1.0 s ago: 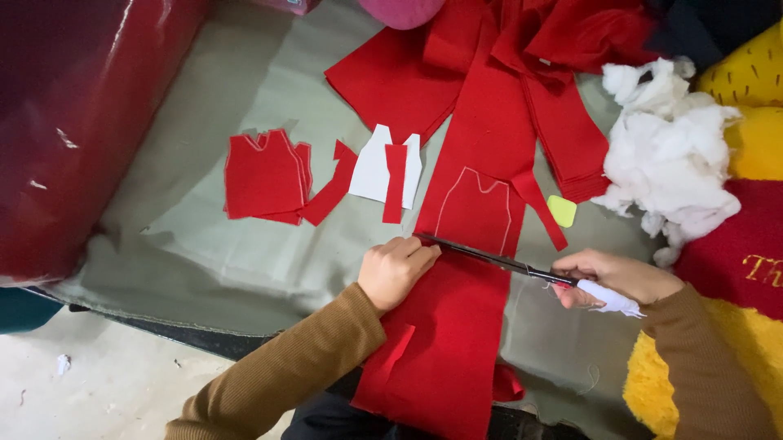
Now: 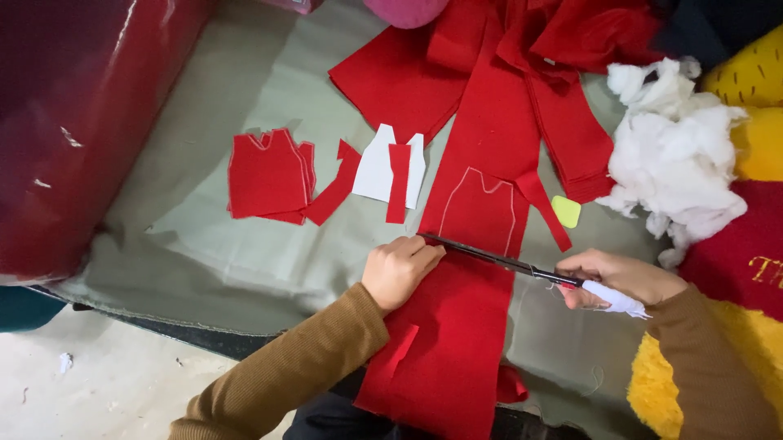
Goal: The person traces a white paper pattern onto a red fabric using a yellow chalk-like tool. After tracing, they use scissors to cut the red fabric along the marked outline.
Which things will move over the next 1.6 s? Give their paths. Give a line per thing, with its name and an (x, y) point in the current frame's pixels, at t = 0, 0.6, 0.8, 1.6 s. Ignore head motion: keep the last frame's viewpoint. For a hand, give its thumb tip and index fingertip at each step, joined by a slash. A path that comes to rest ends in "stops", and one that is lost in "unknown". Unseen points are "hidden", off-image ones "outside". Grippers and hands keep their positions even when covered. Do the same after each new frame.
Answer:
right hand: (570, 301)/(574, 305) (565, 306)/(578, 306) (563, 308)/(569, 310) (576, 303)/(590, 299)

